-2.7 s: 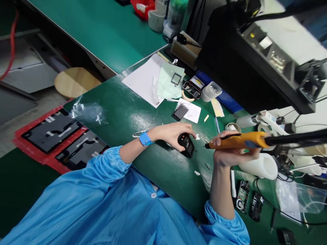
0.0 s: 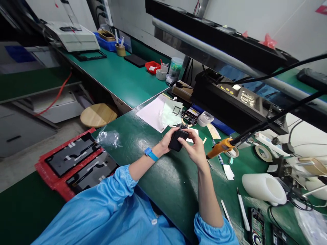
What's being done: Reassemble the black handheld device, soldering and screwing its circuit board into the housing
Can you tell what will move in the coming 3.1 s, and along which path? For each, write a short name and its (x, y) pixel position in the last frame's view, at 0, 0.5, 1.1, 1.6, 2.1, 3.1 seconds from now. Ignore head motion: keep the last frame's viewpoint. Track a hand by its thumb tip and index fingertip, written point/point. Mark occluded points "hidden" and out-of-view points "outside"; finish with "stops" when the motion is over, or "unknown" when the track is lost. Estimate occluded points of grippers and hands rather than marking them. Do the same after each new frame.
black handheld device: (178, 139) (179, 139) (186, 149) (190, 161) (190, 161) (194, 163)
flat black battery cover: (176, 142) (178, 142) (184, 154) (189, 164) (189, 164) (192, 164)
thin metal screwdriver bit: (209, 165) (209, 165) (212, 166) (208, 165) (204, 167) (198, 168)
left hand: (179, 123)/(182, 127) (182, 128)/(187, 132) (190, 153)/(197, 142) (195, 168)/(201, 153) (195, 169)/(201, 155) (197, 174)/(201, 162)
right hand: (178, 136)/(180, 131) (173, 146)/(185, 133) (214, 168)/(214, 169) (211, 167)/(208, 165) (207, 167)/(204, 165) (203, 167)/(198, 169)

